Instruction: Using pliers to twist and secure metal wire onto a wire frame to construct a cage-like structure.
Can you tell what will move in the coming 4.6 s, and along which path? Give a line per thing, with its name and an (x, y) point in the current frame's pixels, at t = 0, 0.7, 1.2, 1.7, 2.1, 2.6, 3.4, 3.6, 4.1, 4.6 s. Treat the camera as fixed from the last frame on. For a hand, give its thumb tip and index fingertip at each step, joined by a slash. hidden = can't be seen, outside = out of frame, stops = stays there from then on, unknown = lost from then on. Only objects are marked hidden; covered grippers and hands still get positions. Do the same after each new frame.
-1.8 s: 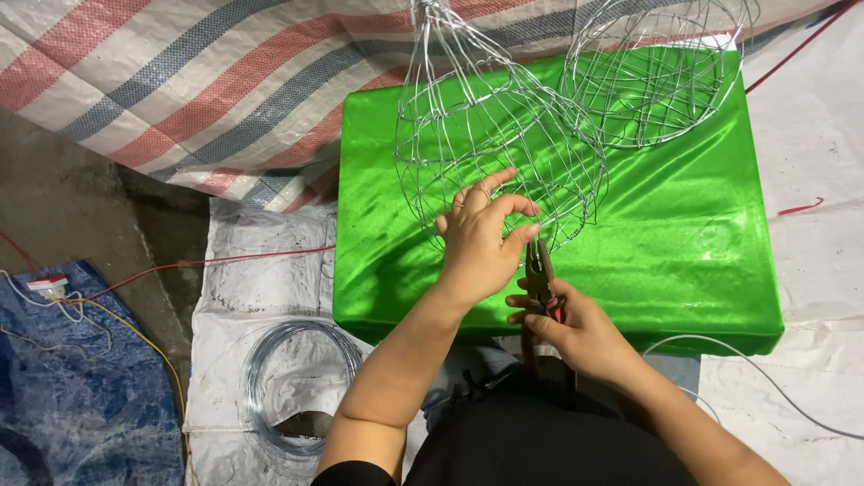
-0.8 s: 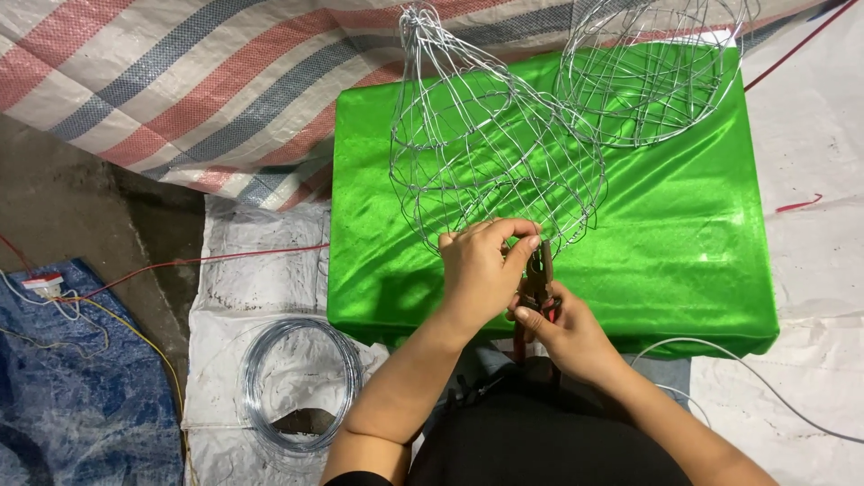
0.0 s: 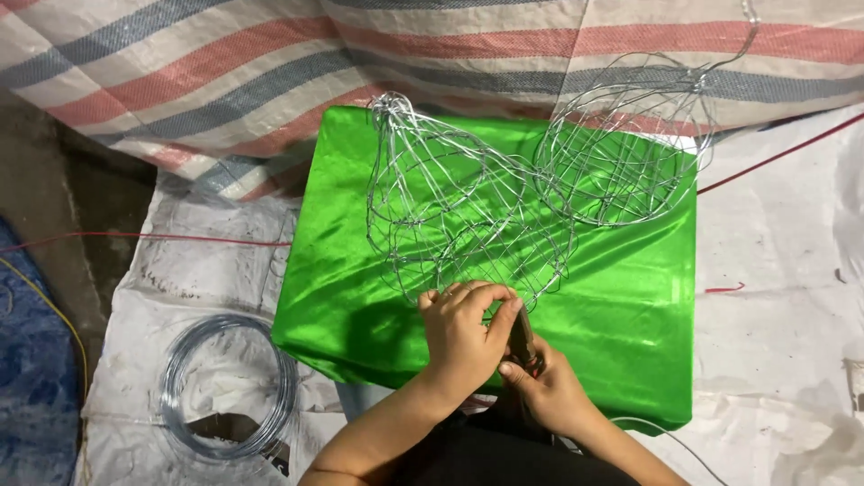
conical wire cage frame: (462, 209) (461, 216) (467, 227) (475, 226) (485, 228) (482, 228) (480, 225) (485, 228) (486, 228) (472, 223)
pliers with red and black handles: (522, 351) (545, 383) (548, 358) (541, 319) (544, 317) (537, 321) (537, 321) (539, 322) (545, 320) (546, 351)
left hand: (518, 299)/(512, 301) (439, 298)/(435, 308) (438, 302)/(427, 317) (461, 307)/(439, 330) (474, 309)/(450, 330) (468, 307)/(447, 326) (468, 309)/(445, 328) (471, 309)/(446, 330) (476, 310)/(450, 330) (455, 301)/(441, 314)
right hand: (500, 367)/(502, 352) (537, 414)/(523, 371) (527, 385)/(520, 347) (529, 347)/(535, 353) (531, 345)/(537, 355) (513, 352)/(526, 352) (504, 349)/(524, 347) (503, 353)/(526, 351) (511, 347)/(531, 344) (537, 387)/(518, 355)

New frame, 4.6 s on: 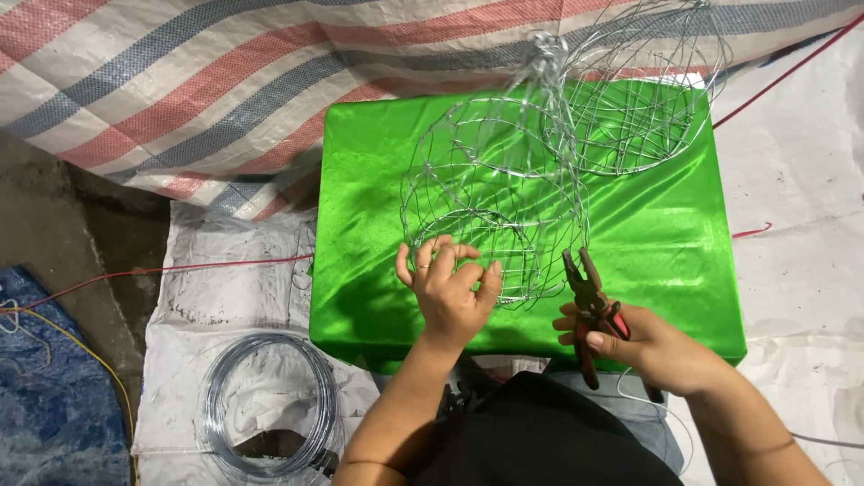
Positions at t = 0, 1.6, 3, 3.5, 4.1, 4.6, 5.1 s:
conical wire cage frame: (497, 189) (478, 234) (484, 230) stops
pliers with red and black handles: (593, 304) (644, 280) (614, 303) (604, 306) (598, 310) stops
left hand: (495, 264)/(481, 283) (451, 311)/(431, 282) unknown
right hand: (590, 340)/(563, 314) (613, 304)/(606, 285) (596, 316)/(579, 299) (591, 315)/(576, 306) (583, 323)/(573, 321) stops

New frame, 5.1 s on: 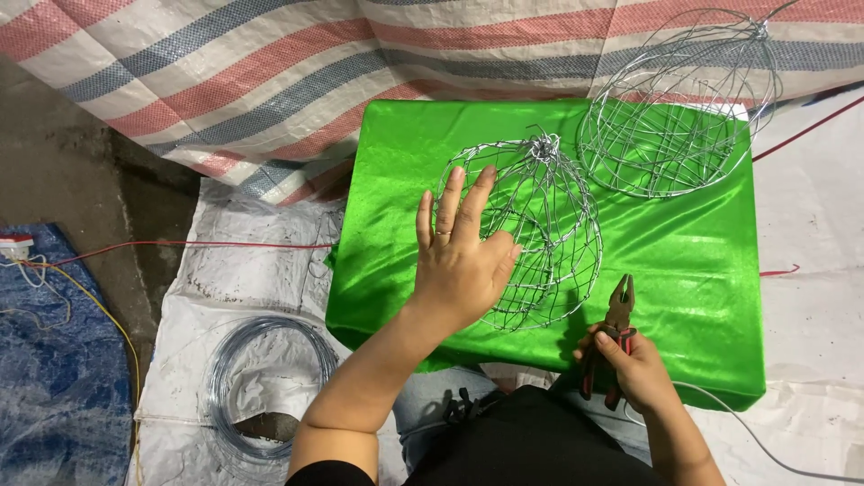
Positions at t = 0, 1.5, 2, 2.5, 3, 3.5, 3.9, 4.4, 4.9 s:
conical wire cage frame: (516, 229) (538, 268) (535, 262) (539, 262) (536, 266) (532, 256) (520, 255) (520, 220) (528, 248)
pliers with red and black handles: (614, 327) (623, 313) (615, 308) (616, 313) (621, 313) (621, 349) (608, 351) (598, 355) (597, 346)
left hand: (519, 248)/(498, 261) (601, 259)/(572, 258) (608, 251)/(577, 252) (612, 254)/(582, 254) (613, 256)/(582, 257) (583, 242)/(552, 250) (565, 263)/(535, 260) (531, 212)/(499, 233) (510, 242)/(517, 224)
right hand: (600, 337)/(589, 332) (619, 347)/(619, 330) (605, 334)/(610, 325) (586, 341)/(606, 322) (583, 340)/(608, 332) (614, 384)/(587, 359) (601, 387)/(572, 356) (588, 390)/(556, 353) (573, 369)/(551, 329)

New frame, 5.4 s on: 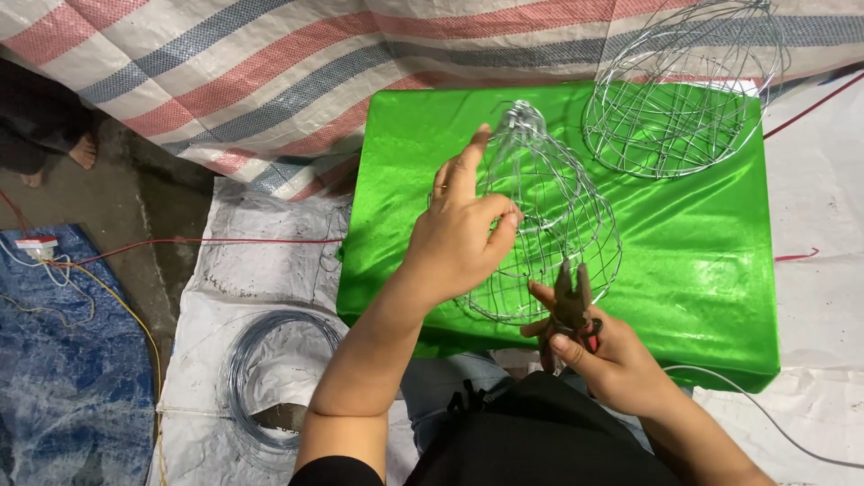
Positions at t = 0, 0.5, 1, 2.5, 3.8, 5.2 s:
conical wire cage frame: (532, 219) (533, 206) (528, 211) (503, 181) (505, 188) (507, 190)
pliers with red and black handles: (570, 315) (584, 290) (600, 268) (539, 282) (532, 277) (531, 282)
left hand: (513, 216)/(504, 228) (526, 203)/(505, 212) (531, 231)/(542, 221) (513, 212)/(512, 197) (516, 212)/(511, 215) (517, 219)/(514, 220)
right hand: (552, 341)/(536, 290) (563, 315)/(549, 268) (576, 293)/(566, 255) (527, 310)/(512, 292) (512, 302)/(503, 292) (515, 308)/(508, 302)

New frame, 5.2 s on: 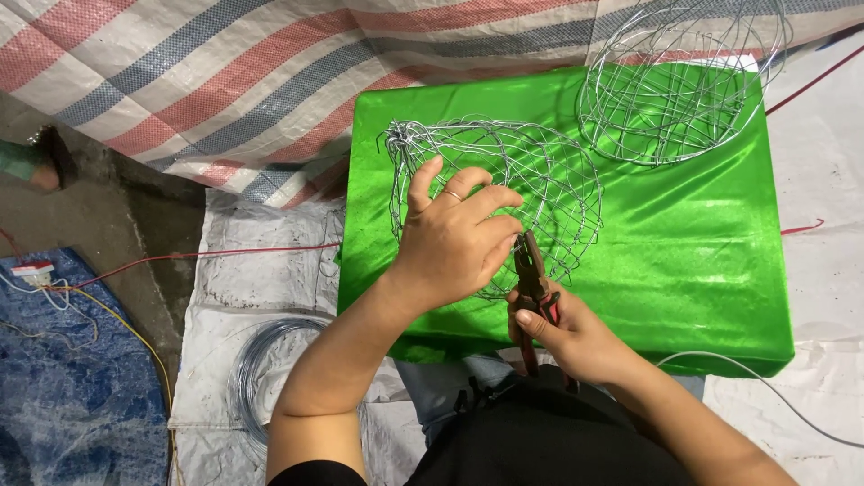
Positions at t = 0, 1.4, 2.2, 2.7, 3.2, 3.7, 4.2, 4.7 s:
conical wire cage frame: (502, 200) (508, 203) (514, 217) (512, 214) (521, 220) (527, 231) stops
pliers with red and black handles: (533, 289) (573, 310) (577, 289) (575, 286) (577, 293) (593, 297) (598, 306) (563, 326)
left hand: (514, 230)/(512, 231) (510, 236)/(513, 241) (526, 235)/(527, 251) (527, 229)/(524, 244) (519, 242)/(524, 232) (520, 202)/(516, 222) (526, 206)/(520, 224) (541, 221)/(531, 239)
right hand: (518, 316)/(511, 311) (576, 346)/(550, 314) (583, 322)/(576, 294) (576, 309)/(576, 288) (581, 315)/(589, 297) (600, 313)/(598, 294) (604, 327)/(603, 310) (557, 359)/(531, 337)

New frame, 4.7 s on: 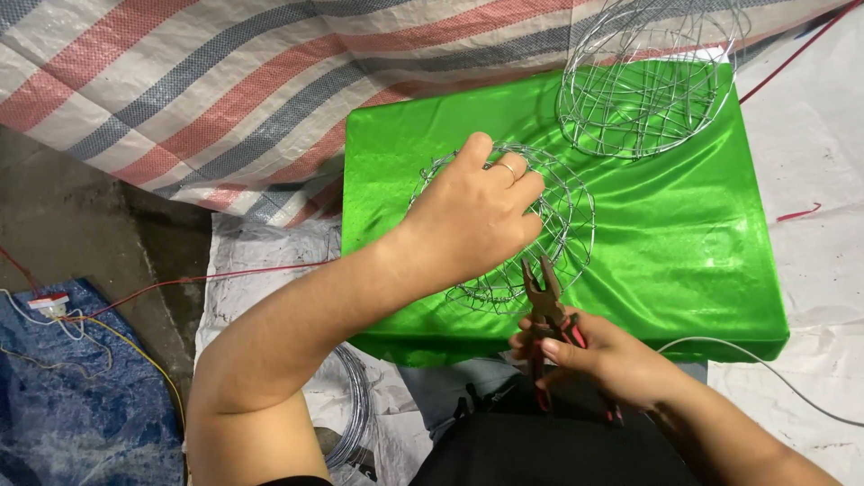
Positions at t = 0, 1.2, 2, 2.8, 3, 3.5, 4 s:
conical wire cage frame: (504, 224) (496, 227) (493, 223) (497, 206) (498, 210) (486, 209) (487, 212)
pliers with red and black handles: (549, 315) (523, 307) (537, 306) (537, 301) (542, 300) (547, 291) (539, 287)
right hand: (544, 346)/(520, 328) (510, 325)/(499, 308) (530, 324)/(511, 313) (528, 320)/(512, 310) (530, 316)/(516, 310) (531, 313)/(524, 311) (527, 306)/(519, 307)

